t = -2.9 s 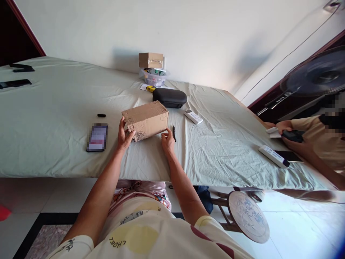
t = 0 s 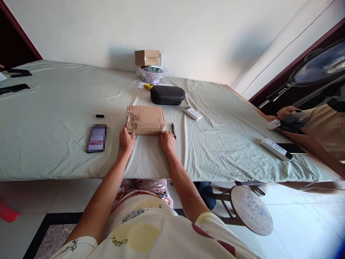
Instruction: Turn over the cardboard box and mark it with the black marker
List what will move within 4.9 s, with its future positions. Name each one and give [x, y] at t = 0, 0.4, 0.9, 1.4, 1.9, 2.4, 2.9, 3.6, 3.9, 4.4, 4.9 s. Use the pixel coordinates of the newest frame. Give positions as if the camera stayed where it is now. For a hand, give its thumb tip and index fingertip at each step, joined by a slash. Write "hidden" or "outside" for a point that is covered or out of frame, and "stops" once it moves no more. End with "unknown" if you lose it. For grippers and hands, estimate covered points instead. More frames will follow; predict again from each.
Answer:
left hand: [132, 133]/[126, 126] [140, 133]/[122, 122] [145, 131]/[121, 124] [139, 129]/[121, 121] [127, 129]/[121, 122] [127, 129]/[124, 125] [129, 133]/[127, 128] [141, 133]/[124, 122] [146, 133]/[125, 123] [136, 131]/[124, 122] [128, 132]/[125, 125]
right hand: [161, 135]/[161, 136] [155, 133]/[161, 133] [150, 131]/[160, 130] [162, 129]/[162, 131] [167, 130]/[166, 131] [164, 129]/[163, 130] [161, 137]/[160, 136] [155, 132]/[163, 128] [151, 132]/[163, 127] [162, 131]/[162, 126] [163, 134]/[162, 130]

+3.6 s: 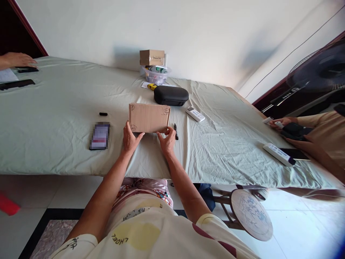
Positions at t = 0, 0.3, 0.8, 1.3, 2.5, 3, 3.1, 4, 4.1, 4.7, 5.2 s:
black marker: [176, 132] [176, 132] [176, 132] [176, 132] [176, 132] [176, 132] [176, 132] [176, 132] [176, 132] [172, 129] [181, 126]
left hand: [144, 132]/[127, 121] [149, 132]/[128, 122] [139, 130]/[127, 121] [130, 131]/[127, 124] [133, 132]/[126, 123] [135, 133]/[129, 125] [135, 134]/[129, 125] [135, 134]/[128, 125] [134, 134]/[129, 126] [131, 134]/[128, 126] [131, 134]/[130, 129]
right hand: [158, 132]/[166, 128] [154, 132]/[166, 127] [165, 131]/[165, 127] [165, 135]/[165, 131] [165, 127]/[174, 117] [162, 123]/[165, 119] [162, 123]/[164, 118] [164, 124]/[165, 117] [164, 125]/[166, 117] [171, 134]/[167, 132] [176, 126]/[178, 122]

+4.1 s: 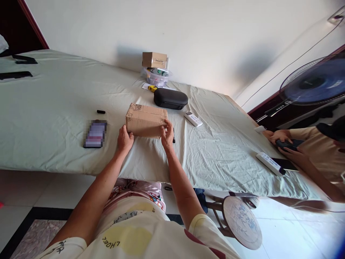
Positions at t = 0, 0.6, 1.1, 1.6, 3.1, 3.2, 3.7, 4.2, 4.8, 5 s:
black marker: [174, 137] [169, 132] [177, 130] [167, 139] [177, 134] [175, 135] stops
smartphone with lit screen: [95, 134] [95, 134] [95, 134] [95, 134] [95, 134] [95, 134] [95, 134] [97, 132] [98, 125] [127, 128]
left hand: [131, 134]/[126, 125] [128, 133]/[125, 126] [128, 133]/[127, 128] [129, 134]/[128, 131] [128, 133]/[126, 128] [127, 132]/[126, 127] [102, 136]/[98, 129] [104, 139]/[87, 138] [108, 135]/[88, 130] [133, 140]/[121, 133]
right hand: [161, 127]/[164, 119] [168, 137]/[165, 134] [174, 129]/[176, 125] [162, 137]/[161, 135] [172, 133]/[175, 129] [170, 134]/[174, 130] [163, 136]/[168, 132] [172, 133]/[174, 130] [167, 132]/[165, 131] [155, 153]/[147, 143]

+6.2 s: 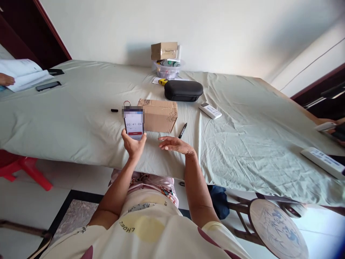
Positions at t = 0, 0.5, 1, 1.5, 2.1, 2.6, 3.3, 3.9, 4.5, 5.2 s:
smartphone with lit screen: [134, 124] [118, 128] stops
left hand: [144, 134]/[125, 128] [122, 135]/[112, 130] [134, 124]/[128, 113] [141, 127]/[140, 123] [150, 125]/[136, 115] [158, 128]/[137, 116] [141, 125]/[137, 119] [148, 125]/[136, 117] [156, 130]/[135, 118] [151, 126]/[136, 117]
right hand: [165, 149]/[158, 140] [167, 144]/[161, 138] [175, 128]/[175, 131] [172, 131]/[173, 124] [170, 129]/[177, 121] [163, 130]/[179, 121] [173, 129]/[174, 125] [174, 131]/[176, 127] [166, 131]/[176, 122] [175, 128]/[176, 124]

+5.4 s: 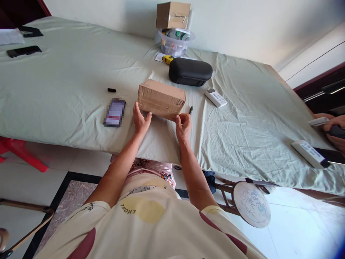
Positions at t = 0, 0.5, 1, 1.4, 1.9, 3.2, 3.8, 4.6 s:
left hand: [152, 110]/[135, 99] [147, 110]/[131, 101] [152, 109]/[139, 98] [162, 118]/[148, 100] [160, 116]/[158, 103] [152, 113]/[151, 102] [146, 109]/[143, 96] [148, 109]/[147, 100]
right hand: [176, 115]/[177, 117] [172, 117]/[180, 106] [166, 121]/[169, 116] [162, 121]/[162, 118] [165, 117]/[162, 113] unknown

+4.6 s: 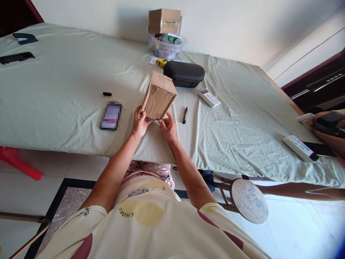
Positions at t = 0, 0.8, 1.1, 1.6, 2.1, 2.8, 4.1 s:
left hand: [143, 111]/[143, 103] [157, 119]/[135, 103] [160, 121]/[135, 103] [154, 118]/[136, 102] [146, 117]/[141, 100] [136, 112]/[143, 105] [142, 117]/[139, 114]
right hand: [159, 120]/[164, 110] [155, 122]/[157, 121] [155, 123]/[157, 121] [157, 122]/[161, 118] [178, 113]/[187, 107] [184, 112]/[181, 118] [172, 122]/[172, 123]

